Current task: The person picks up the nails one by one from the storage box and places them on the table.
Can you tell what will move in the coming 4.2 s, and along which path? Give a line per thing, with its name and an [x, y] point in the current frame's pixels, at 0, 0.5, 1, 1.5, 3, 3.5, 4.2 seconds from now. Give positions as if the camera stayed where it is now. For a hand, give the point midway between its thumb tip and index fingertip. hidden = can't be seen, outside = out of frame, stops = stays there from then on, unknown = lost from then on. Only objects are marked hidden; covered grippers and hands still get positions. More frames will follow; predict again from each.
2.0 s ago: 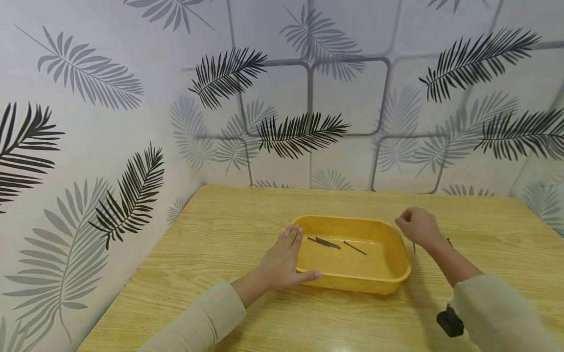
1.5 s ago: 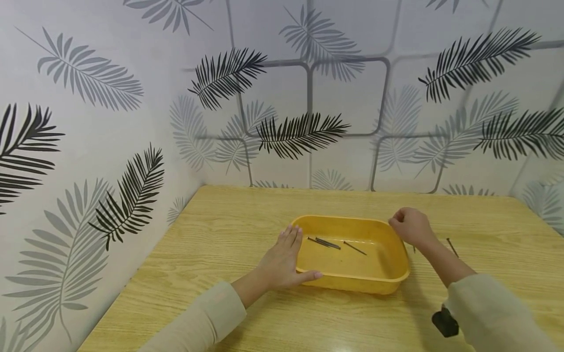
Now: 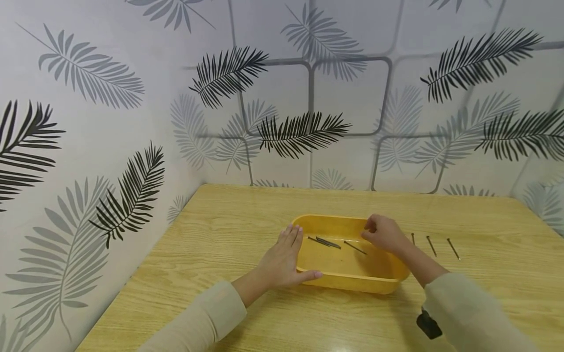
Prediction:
dark metal nail: [355, 247] [355, 247] [354, 248] [354, 246] [354, 236] [361, 230] [368, 220]
right hand: [359, 228] [353, 238] [355, 243] [357, 244] [356, 236] [361, 235] [367, 225]

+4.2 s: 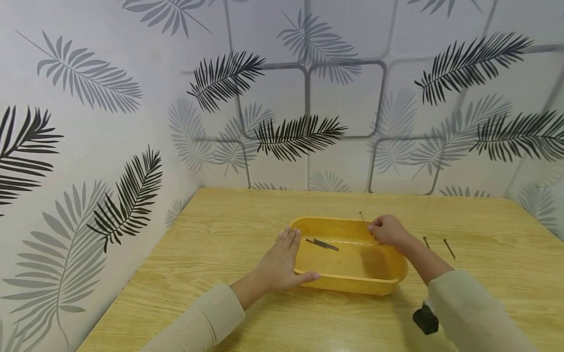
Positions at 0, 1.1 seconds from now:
dark metal nail: [365, 221] [386, 213]
right hand: [364, 226] [381, 216]

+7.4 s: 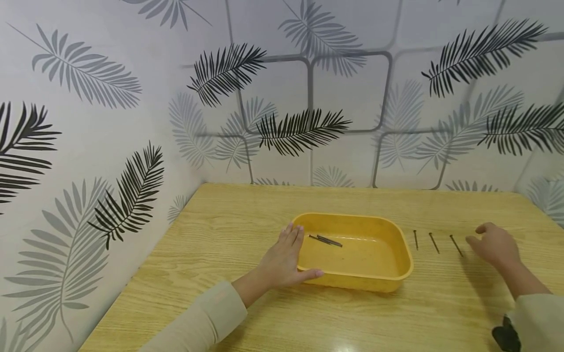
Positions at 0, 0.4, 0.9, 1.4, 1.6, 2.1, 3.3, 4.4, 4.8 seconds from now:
right hand: [460, 230] [448, 225] [434, 219] [421, 214] [416, 214] [405, 212] [378, 216] [356, 221] [352, 223]

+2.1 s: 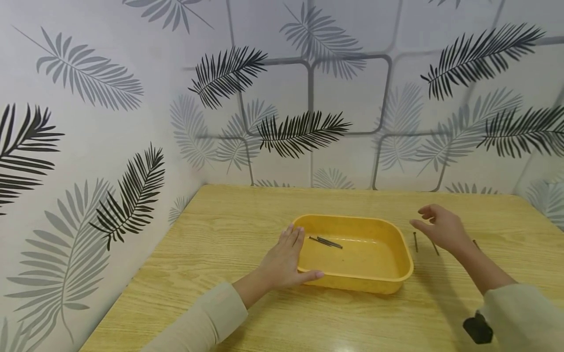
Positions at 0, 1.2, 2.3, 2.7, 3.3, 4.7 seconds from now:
right hand: [405, 213] [378, 218] [356, 223] [352, 224] [346, 228] [337, 238]

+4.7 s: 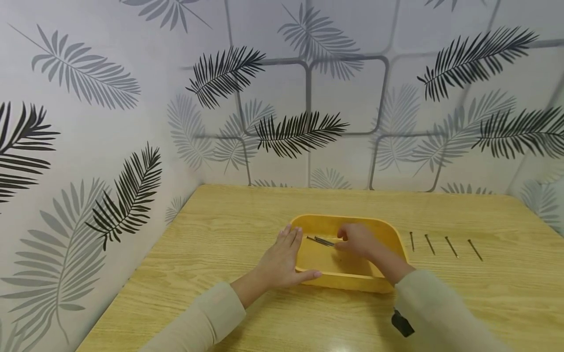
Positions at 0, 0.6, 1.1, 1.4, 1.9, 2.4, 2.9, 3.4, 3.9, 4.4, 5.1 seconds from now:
dark metal nail: [326, 241] [326, 241] [326, 241] [327, 241] [326, 242] [327, 240] [330, 238] [331, 231] [333, 224] [341, 219] [357, 212]
right hand: [334, 238] [335, 243] [336, 242] [337, 242] [336, 241] [337, 239] [338, 236] [337, 233] [338, 227] [346, 224] [361, 219]

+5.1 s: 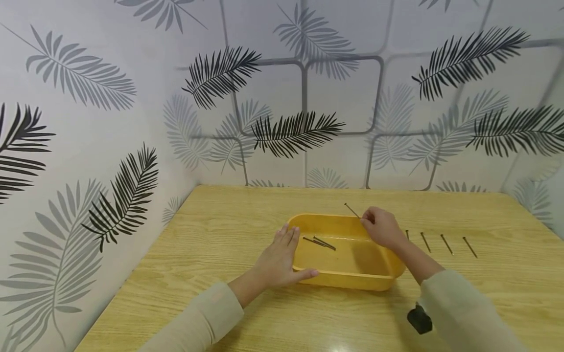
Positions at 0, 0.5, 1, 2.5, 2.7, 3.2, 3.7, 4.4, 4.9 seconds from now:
dark metal nail: [353, 211] [367, 210] [381, 208] [408, 222] [410, 225] [413, 232] [415, 243] [417, 250] [417, 254]
right hand: [357, 218] [369, 216] [381, 215] [406, 229] [408, 232] [412, 239] [415, 249] [415, 254] [416, 257]

